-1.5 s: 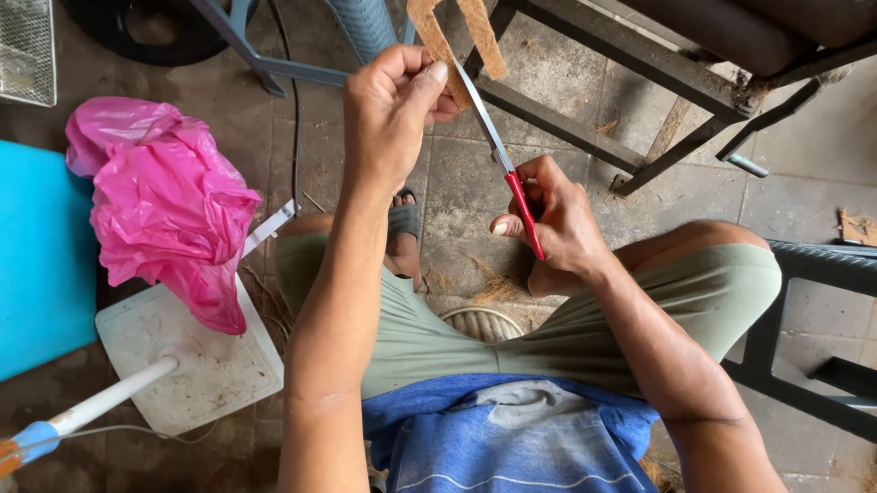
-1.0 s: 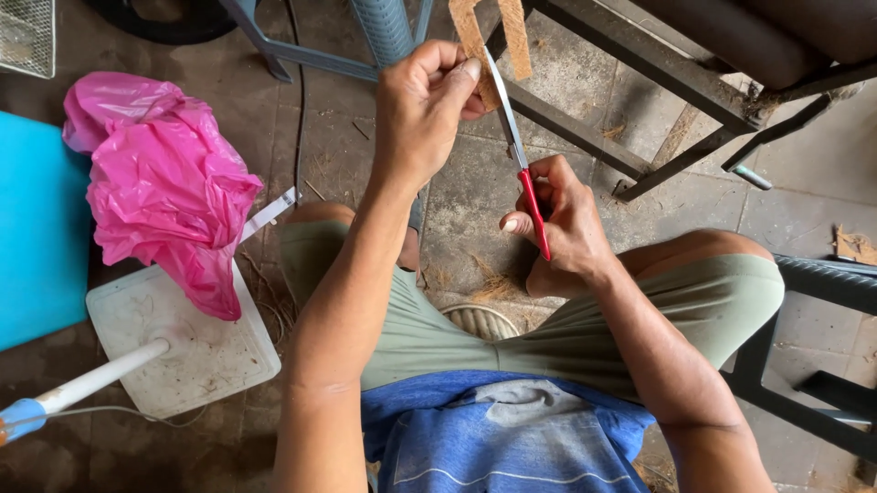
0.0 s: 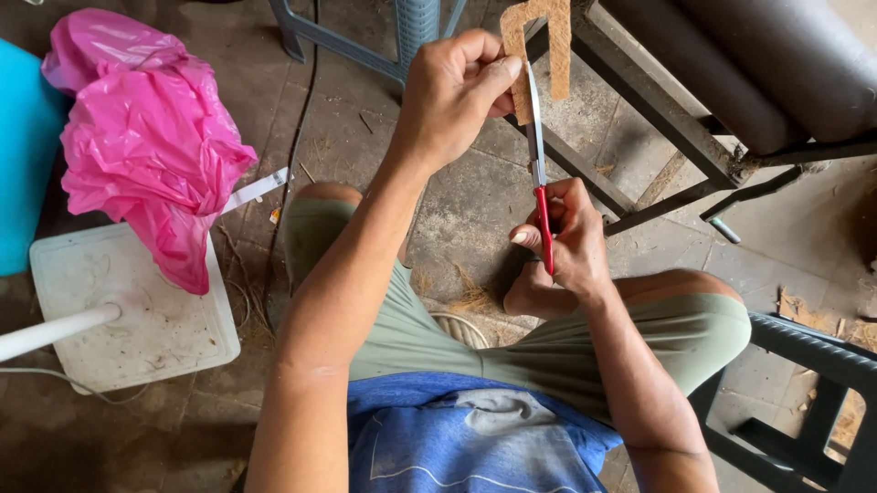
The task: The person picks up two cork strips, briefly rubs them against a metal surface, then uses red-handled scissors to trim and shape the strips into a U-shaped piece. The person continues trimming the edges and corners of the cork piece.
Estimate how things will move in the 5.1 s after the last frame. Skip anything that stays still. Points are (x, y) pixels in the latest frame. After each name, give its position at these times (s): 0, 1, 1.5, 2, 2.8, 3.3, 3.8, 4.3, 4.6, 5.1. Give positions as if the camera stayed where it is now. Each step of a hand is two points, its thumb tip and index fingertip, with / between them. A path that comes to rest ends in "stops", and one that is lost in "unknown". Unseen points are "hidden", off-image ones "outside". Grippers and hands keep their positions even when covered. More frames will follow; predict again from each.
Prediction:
U-shaped cork piece: (536, 48) (541, 59) (539, 62) (541, 66) (549, 74) (548, 76) (549, 70) (547, 81) stops
left hand: (513, 62)/(510, 80) (521, 74)/(511, 97) (520, 82)/(518, 94) (523, 81)/(520, 94) (524, 77)/(514, 96) (524, 79)/(514, 99) (522, 76)/(517, 93) (526, 80)/(522, 98) stops

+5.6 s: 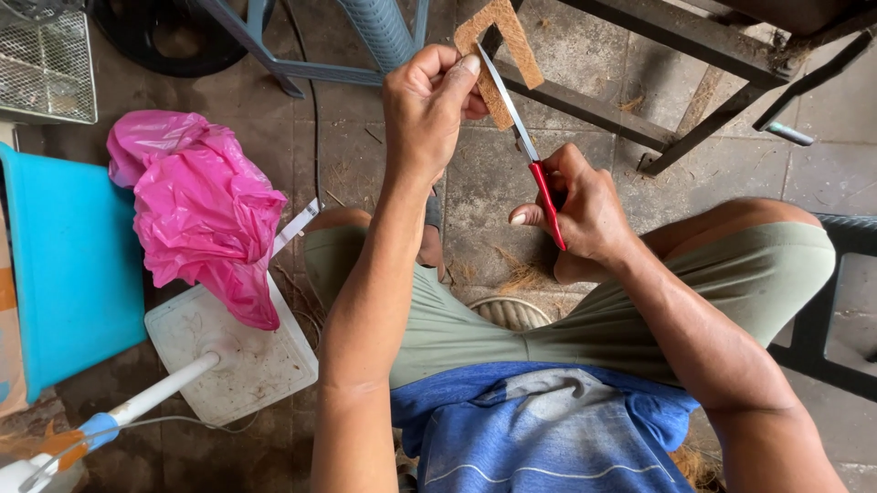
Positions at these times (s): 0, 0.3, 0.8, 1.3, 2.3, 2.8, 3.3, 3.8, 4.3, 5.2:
U-shaped cork piece: (497, 53) (499, 52) (502, 55) (502, 54) (488, 27) (496, 41) (502, 65) (502, 67) (512, 55) (516, 27)
red-handled scissors: (533, 160) (536, 161) (534, 159) (540, 159) (539, 148) (547, 153) (543, 158) (549, 156) (538, 155) (614, 93)
left hand: (474, 62)/(476, 81) (476, 62)/(478, 82) (477, 65)/(480, 83) (477, 65)/(478, 88) (452, 47)/(448, 35) (451, 55)/(456, 41) (467, 60)/(472, 45) (468, 62)/(473, 47) (471, 58)/(470, 47) (487, 61)/(478, 61)
right hand: (511, 220)/(551, 182) (513, 218)/(555, 186) (512, 216)/(551, 181) (518, 214)/(562, 184) (520, 201)/(544, 166) (536, 212)/(554, 166) (532, 218)/(553, 176) (534, 218)/(562, 174) (521, 211)/(547, 170) (566, 143)/(601, 116)

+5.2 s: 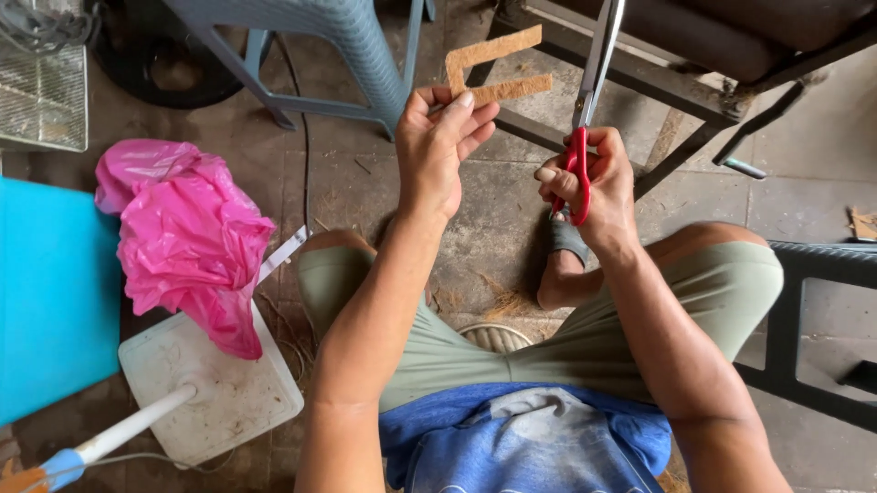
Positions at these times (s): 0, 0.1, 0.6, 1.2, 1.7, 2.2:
U-shaped cork piece: (493, 68) (505, 72) (559, 143) (537, 123) (523, 113) (519, 112)
red-handled scissors: (581, 126) (597, 115) (642, 82) (648, 82) (618, 88) (584, 97)
left hand: (468, 97)/(460, 97) (480, 100)/(468, 100) (521, 139)/(547, 113) (479, 116)/(523, 92) (452, 107)/(512, 83) (488, 118)/(501, 84)
right hand: (541, 170)/(572, 147) (553, 158)/(582, 129) (593, 140)/(626, 103) (602, 119)/(639, 96) (576, 137)/(610, 107) (545, 147)/(575, 119)

